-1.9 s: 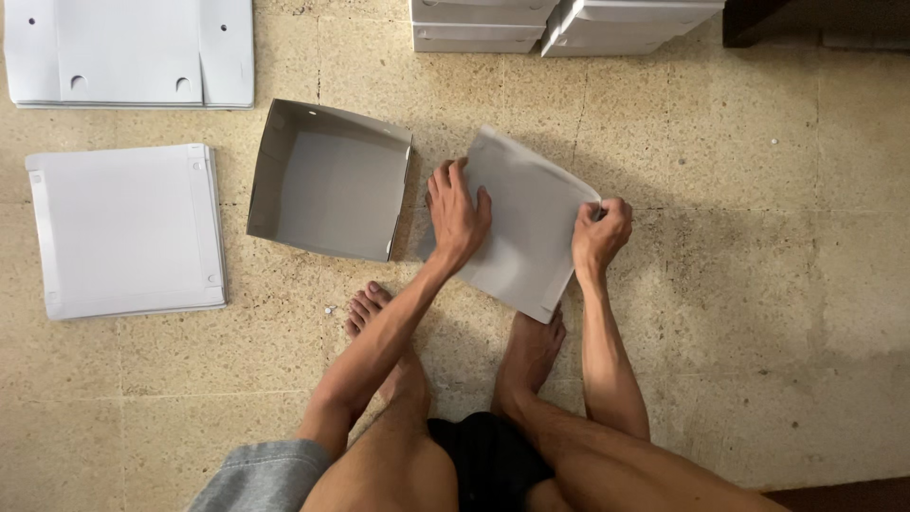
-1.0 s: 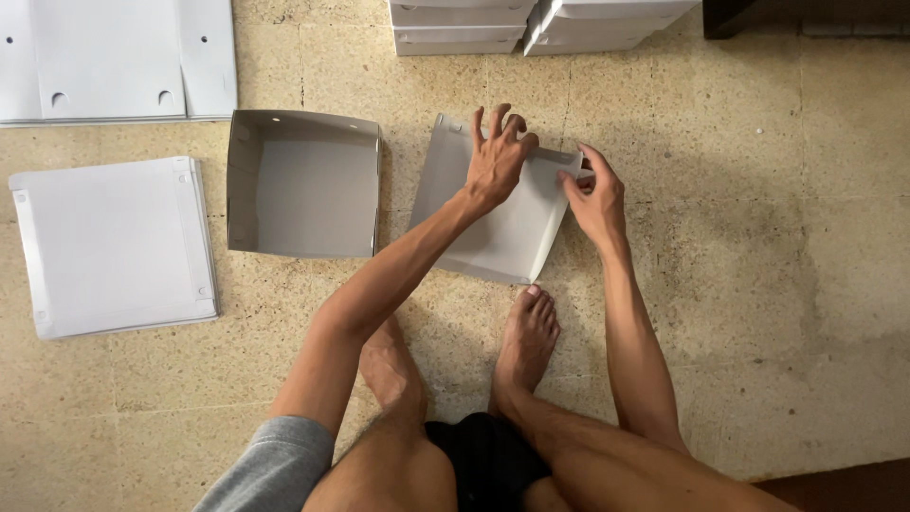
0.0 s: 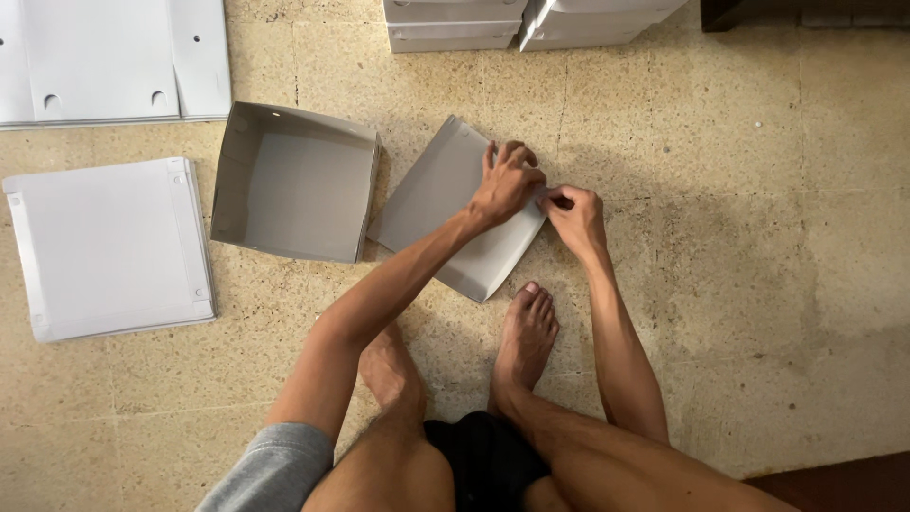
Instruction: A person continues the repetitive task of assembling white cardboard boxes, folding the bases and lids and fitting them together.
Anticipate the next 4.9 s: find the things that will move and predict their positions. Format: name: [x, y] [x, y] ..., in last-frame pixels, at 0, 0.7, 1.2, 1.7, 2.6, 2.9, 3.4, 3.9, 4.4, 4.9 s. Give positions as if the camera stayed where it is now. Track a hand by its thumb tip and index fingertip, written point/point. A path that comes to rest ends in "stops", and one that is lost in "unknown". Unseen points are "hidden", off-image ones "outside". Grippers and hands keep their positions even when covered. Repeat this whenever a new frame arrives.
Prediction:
shallow cardboard box lid: [461, 209] [482, 180] [485, 174] [473, 170] [453, 164] [451, 161] [450, 159] [449, 157] stops
left hand: [541, 187]/[542, 188] [521, 251]/[515, 242] [516, 239]/[516, 237] [529, 239]/[517, 244] [503, 240]/[507, 233] [500, 238]/[504, 232] [501, 235]/[503, 230] [497, 233]/[502, 226] [496, 232]/[500, 223] [496, 233]/[495, 224]
right hand: [541, 200]/[542, 199] [541, 230]/[545, 232] [548, 232]/[544, 234] [530, 235]/[524, 235] [508, 233]/[517, 224] [509, 230]/[516, 221] [508, 228]/[513, 219] [502, 230]/[508, 217] [496, 227]/[505, 216] [494, 228]/[501, 216]

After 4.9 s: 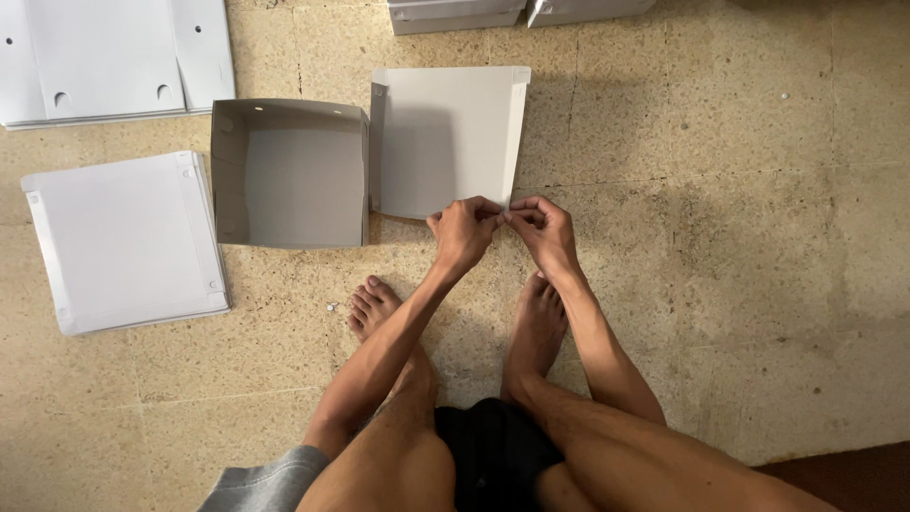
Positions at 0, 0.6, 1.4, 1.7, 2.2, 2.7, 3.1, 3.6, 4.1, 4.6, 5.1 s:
shallow cardboard box lid: [446, 142] [440, 158] [438, 156] [438, 157] [466, 169] [464, 170] [463, 169] [464, 168] [466, 166] [470, 171] [468, 177]
left hand: [503, 221]/[502, 212] [500, 212]/[507, 208] [488, 206]/[495, 202] [490, 200]/[494, 199] [424, 239]/[391, 220] [434, 246]/[404, 220] [424, 246]/[411, 225] [425, 245]/[413, 226] [419, 231]/[406, 234] [416, 230]/[409, 228] [413, 244]/[408, 249]
right hand: [501, 216]/[508, 203] [505, 224]/[504, 216] [493, 225]/[510, 229] [490, 221]/[505, 226] [526, 231]/[532, 242] [510, 245]/[530, 218] [517, 240]/[529, 217] [515, 239]/[527, 219] [521, 230]/[533, 237] [524, 235]/[533, 243] [522, 242]/[532, 247]

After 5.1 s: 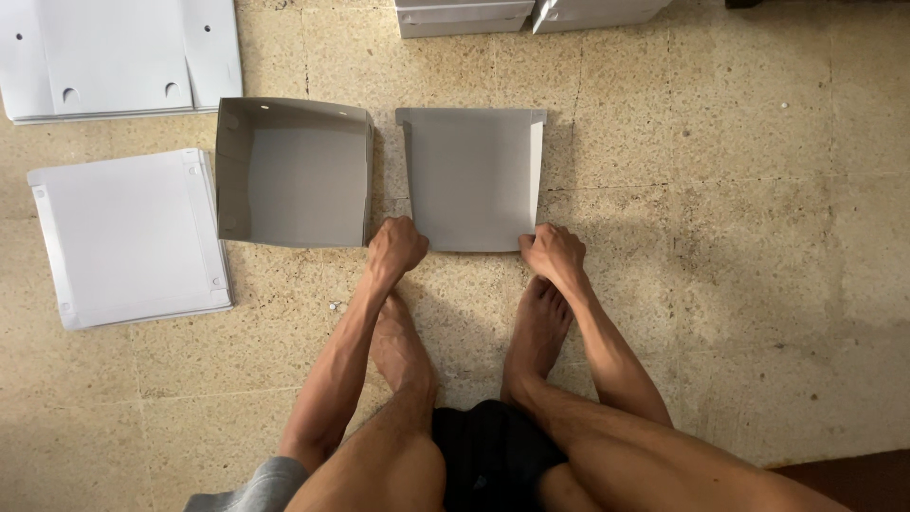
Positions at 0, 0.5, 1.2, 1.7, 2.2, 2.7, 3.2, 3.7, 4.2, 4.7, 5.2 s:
shallow cardboard box lid: [473, 179] [473, 194] [466, 209] [463, 218] [463, 222] [456, 223] [453, 226] stops
left hand: [417, 244]/[412, 249] [430, 254]/[409, 263] [536, 148]/[540, 148] [532, 149]/[535, 151] [527, 164]/[520, 162] [515, 171]/[514, 162] [509, 170]/[510, 165] [505, 176]/[513, 170] [509, 187]/[524, 180] [486, 184]/[499, 179] [485, 185]/[498, 181]
right hand: [526, 244]/[536, 250] [519, 259]/[543, 267] [546, 171]/[541, 172] [537, 172]/[534, 178] [532, 168]/[528, 172] [519, 167]/[515, 169] [515, 166]/[511, 168] [517, 172]/[512, 172] [518, 187]/[513, 176] [508, 175]/[509, 172] [506, 174]/[509, 176]

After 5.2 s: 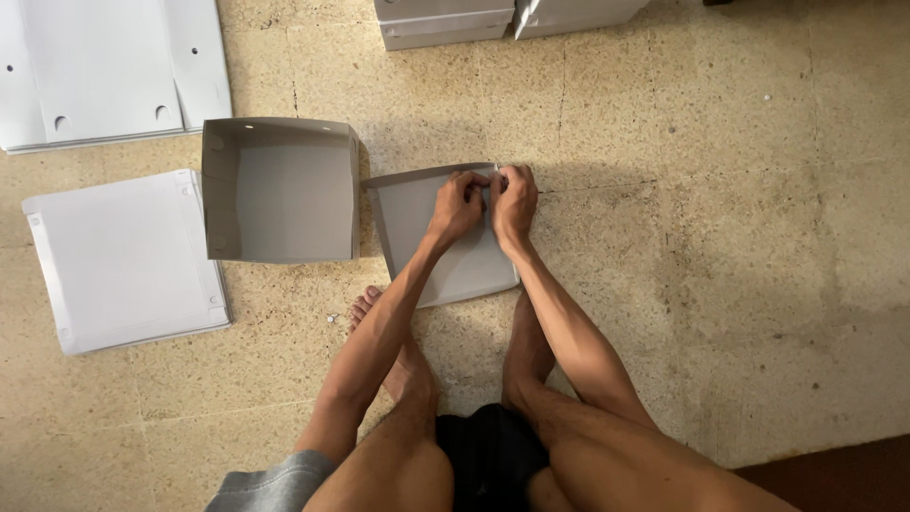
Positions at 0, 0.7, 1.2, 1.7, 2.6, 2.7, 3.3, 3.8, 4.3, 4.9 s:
shallow cardboard box lid: [446, 235] [445, 234] [445, 235] [447, 237] [453, 241] [452, 242] [451, 237] [449, 234] [444, 241] [480, 201]
left hand: [476, 188]/[488, 183] [475, 189]/[486, 184] [477, 191]/[486, 184] [469, 162]/[472, 145] [484, 190]/[488, 162] [484, 191]/[488, 162] [486, 189]/[483, 155] [500, 173]/[506, 167] [484, 176]/[490, 178] [447, 130]/[449, 139]
right hand: [495, 177]/[499, 178] [494, 174]/[498, 179] [494, 176]/[499, 179] [494, 175]/[495, 177] [497, 171]/[494, 177] [497, 171]/[495, 177] [487, 193]/[502, 172] [517, 266]/[536, 269] [523, 269]/[530, 268] [550, 161]/[546, 159]

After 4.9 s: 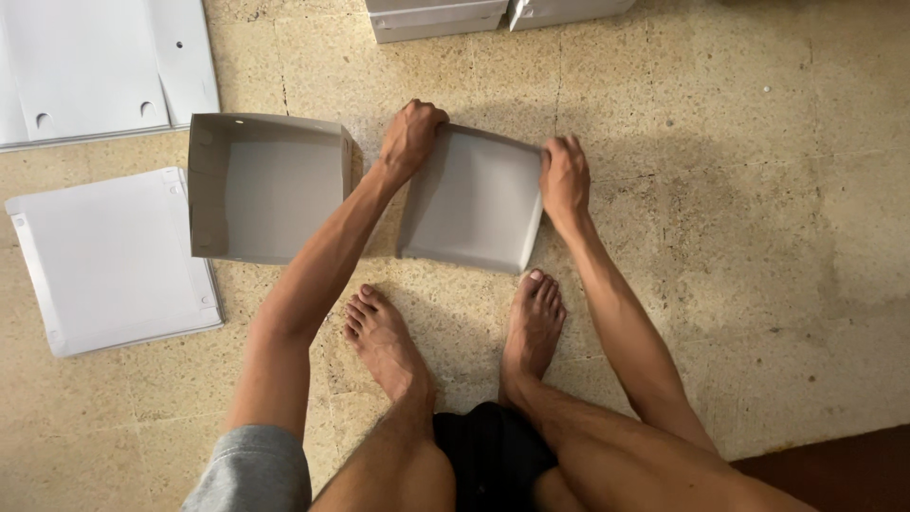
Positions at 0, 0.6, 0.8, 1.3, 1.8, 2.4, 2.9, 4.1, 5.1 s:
left hand: [441, 125]/[444, 135] [425, 130]/[428, 139] [427, 129]/[433, 142] [425, 133]/[434, 144] [424, 134]/[434, 143] [433, 194]/[409, 155] [441, 194]/[411, 155] [422, 257]/[376, 242] [457, 145]/[465, 122]
right hand: [547, 157]/[543, 154] [530, 149]/[529, 146] [533, 150]/[530, 147] [534, 149]/[530, 150] [535, 150]/[531, 148] [515, 207]/[539, 179] [506, 208]/[531, 177] [526, 143]/[530, 140] [525, 156]/[534, 150]

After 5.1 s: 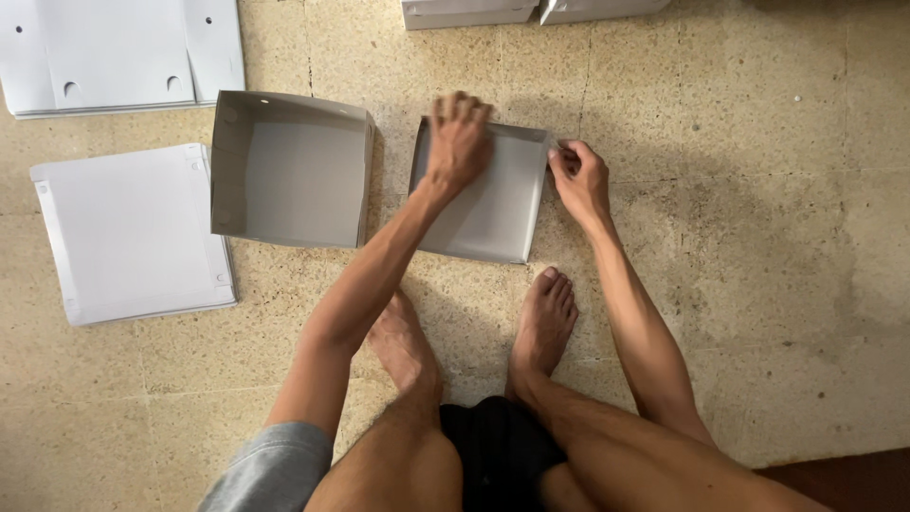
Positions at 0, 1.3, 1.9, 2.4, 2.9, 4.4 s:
shallow cardboard box lid: [479, 191] [461, 209] [453, 204] [452, 204] [454, 202] [455, 157]
left hand: [480, 137]/[489, 114] [529, 156]/[527, 150] [521, 228]/[509, 207] [517, 224]/[511, 209] [518, 230]/[511, 213] [509, 229]/[502, 232]
right hand: [548, 152]/[558, 147] [523, 170]/[525, 169] [533, 201]/[530, 189] [532, 204]/[527, 194] [535, 211]/[528, 199] [521, 224]/[524, 224]

